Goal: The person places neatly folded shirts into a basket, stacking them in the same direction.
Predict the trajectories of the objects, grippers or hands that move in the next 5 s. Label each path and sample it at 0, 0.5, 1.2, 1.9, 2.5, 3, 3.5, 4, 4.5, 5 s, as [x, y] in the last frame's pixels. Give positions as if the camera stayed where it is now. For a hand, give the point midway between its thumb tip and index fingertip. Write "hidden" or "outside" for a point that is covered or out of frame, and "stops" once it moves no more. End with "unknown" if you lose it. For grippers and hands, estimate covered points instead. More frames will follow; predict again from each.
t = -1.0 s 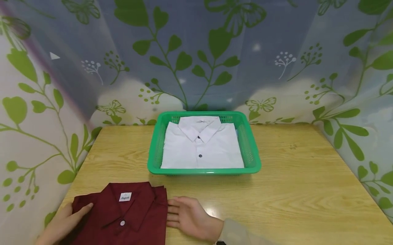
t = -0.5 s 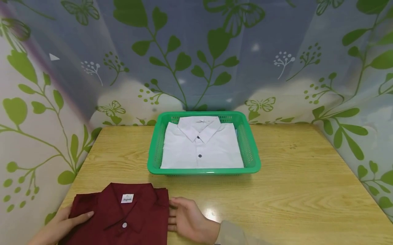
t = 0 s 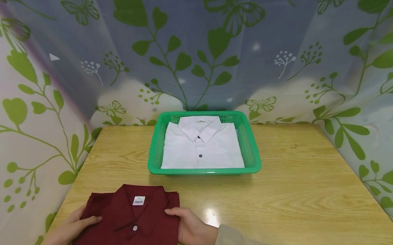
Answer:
folded maroon shirt: [133, 230] [144, 232] [162, 236] [191, 231] [205, 203] [208, 170] [210, 145] [210, 136] [207, 141] [205, 142]
left hand: [108, 207] [118, 207] [127, 210] [143, 205] [155, 175] [163, 143] [174, 121] [183, 116] [183, 123] [183, 124]
right hand: [163, 205] [168, 211] [192, 210] [224, 198] [238, 172] [238, 145] [236, 128] [231, 124] [227, 128] [226, 127]

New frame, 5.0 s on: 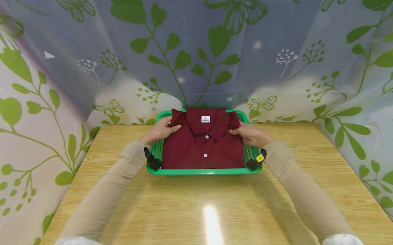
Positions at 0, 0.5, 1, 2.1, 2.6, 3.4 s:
left hand: [183, 124] [174, 125] [171, 114] [186, 130] [187, 127] [185, 136]
right hand: [226, 127] [229, 122] [236, 109] [222, 128] [221, 125] [222, 131]

